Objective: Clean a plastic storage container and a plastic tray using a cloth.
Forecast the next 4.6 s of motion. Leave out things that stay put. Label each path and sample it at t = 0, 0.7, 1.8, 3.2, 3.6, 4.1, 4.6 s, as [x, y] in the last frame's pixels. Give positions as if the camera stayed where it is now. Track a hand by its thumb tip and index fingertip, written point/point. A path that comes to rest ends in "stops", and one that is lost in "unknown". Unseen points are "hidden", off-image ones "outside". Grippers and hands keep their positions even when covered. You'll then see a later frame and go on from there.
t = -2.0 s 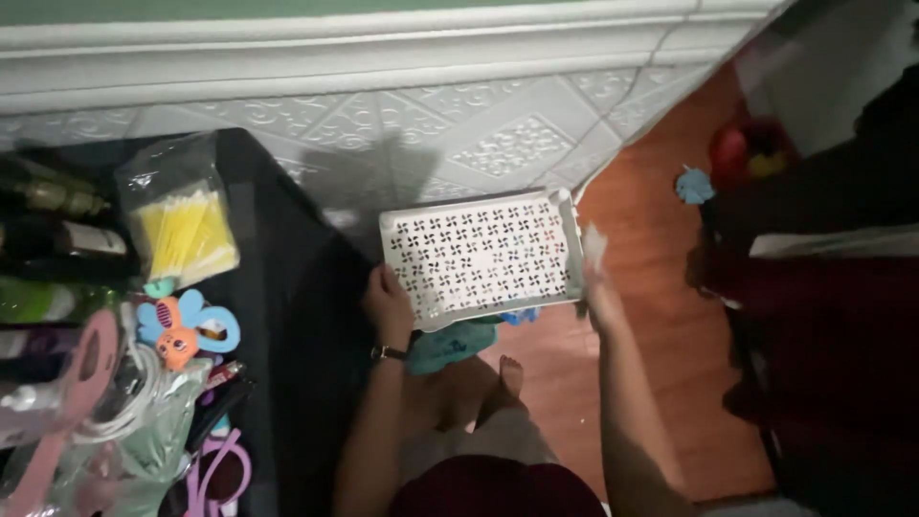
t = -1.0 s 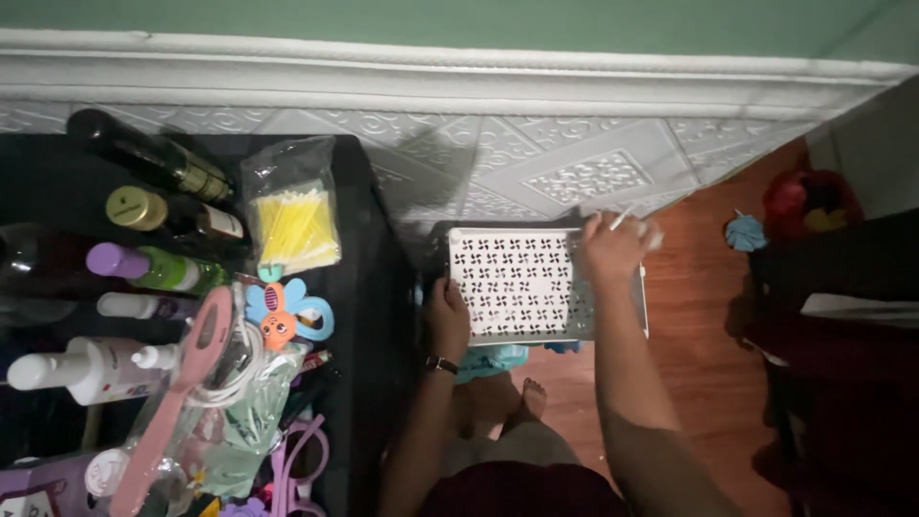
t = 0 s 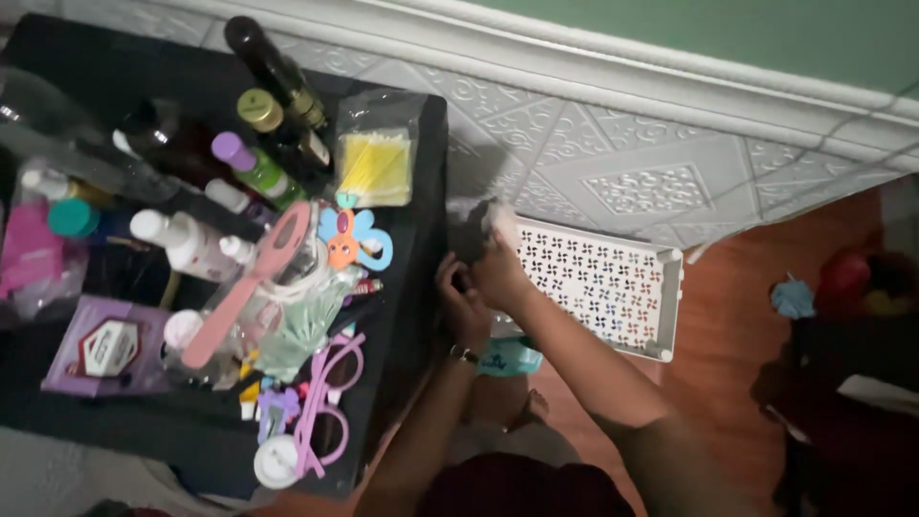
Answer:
off-white cleaning cloth: [500, 224] [556, 371] [553, 337] hidden [532, 347] [595, 351] [632, 376]
left hand: [469, 287]/[454, 263] [502, 269]/[496, 249] [510, 272]/[506, 250] [510, 268]/[507, 246] [514, 267]/[512, 244] [536, 281]/[537, 256] [632, 368]/[634, 360]
right hand: [469, 288]/[470, 274] [599, 357]/[573, 348] [607, 289]/[585, 259] [660, 323]/[653, 299] [545, 316]/[537, 300] [635, 350]/[620, 341] [679, 337]/[620, 343]

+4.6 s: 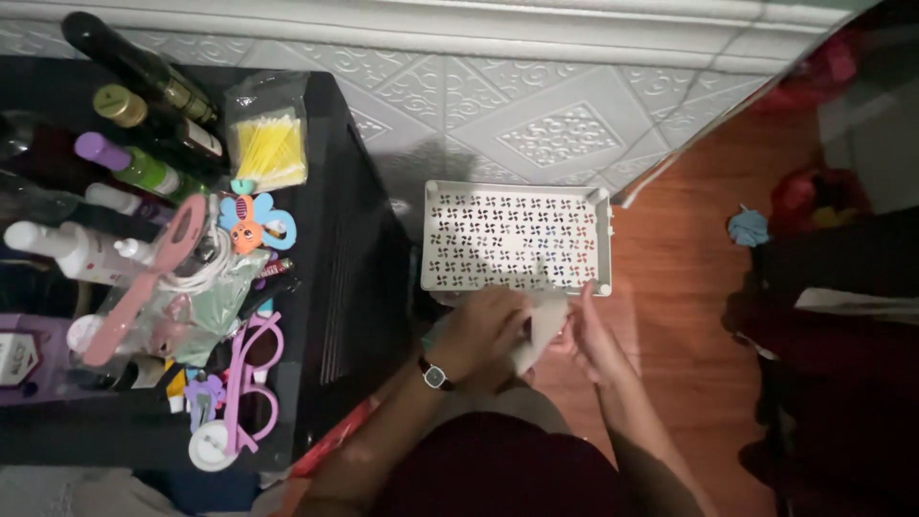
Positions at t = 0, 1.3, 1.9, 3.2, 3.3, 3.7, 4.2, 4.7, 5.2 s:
off-white cleaning cloth: [540, 327] [511, 253] [483, 266] [492, 253] [498, 259] [500, 275] [544, 249] [480, 263] [500, 256]
left hand: [523, 315]/[525, 307] [439, 274]/[447, 274] [447, 260]/[435, 236] [463, 230]/[456, 231] [470, 226]/[462, 226] [483, 250]/[484, 238] [439, 270]/[421, 248] [442, 273]/[429, 244] [441, 272]/[434, 243]
right hand: [588, 288]/[541, 303] [601, 263]/[590, 267] [516, 254]/[523, 218] [528, 225]/[531, 229] [516, 234]/[517, 230] [487, 316]/[498, 246] [522, 233]/[546, 217] [491, 296]/[463, 263] [468, 270]/[473, 228]

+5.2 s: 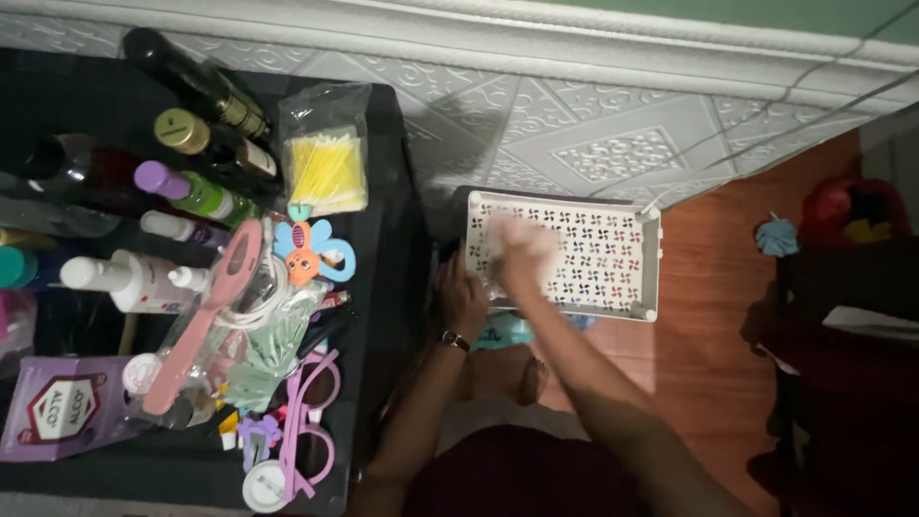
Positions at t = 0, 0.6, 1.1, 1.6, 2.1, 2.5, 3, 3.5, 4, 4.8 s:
off-white cleaning cloth: [526, 251] [608, 266] [562, 296] [510, 291] [676, 275] [669, 262] [687, 271] [704, 267] [651, 253] [592, 208]
right hand: [492, 264]/[500, 221] [581, 279]/[595, 238] [571, 313]/[565, 283] [535, 304]/[524, 296] [667, 292]/[656, 291] [680, 267]/[691, 245] [683, 246]/[684, 256] [689, 254]/[711, 246] [622, 274]/[627, 249] [563, 211]/[601, 174]

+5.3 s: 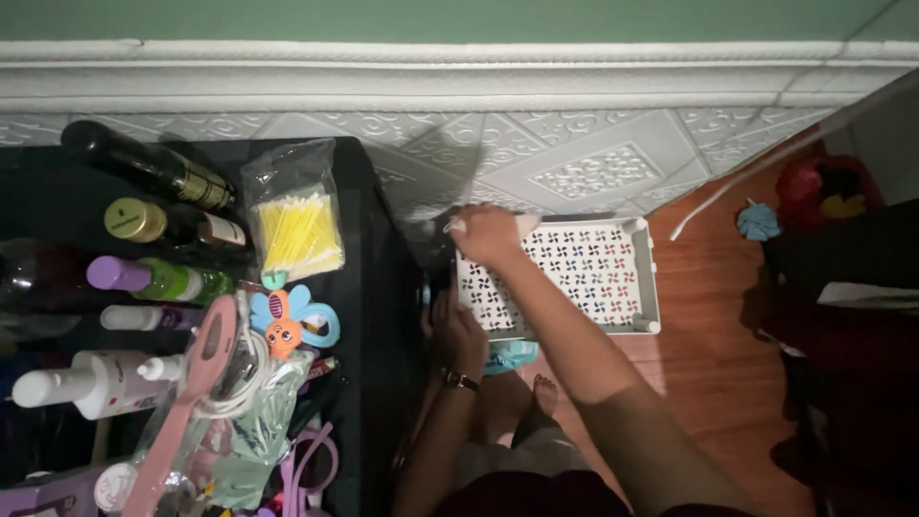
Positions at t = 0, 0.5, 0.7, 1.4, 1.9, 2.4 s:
off-white cleaning cloth: [503, 224] [612, 221] [524, 228] [476, 294] [539, 316] [733, 348]
left hand: [461, 303]/[456, 280] [463, 300]/[453, 274] [464, 301]/[455, 274] [421, 348]/[430, 305] [488, 299]/[464, 275] [571, 337]/[555, 299]
right hand: [453, 231]/[459, 217] [570, 206]/[584, 199] [477, 221]/[483, 209] [454, 355]/[446, 330] [562, 382]/[540, 357] [774, 356]/[757, 339]

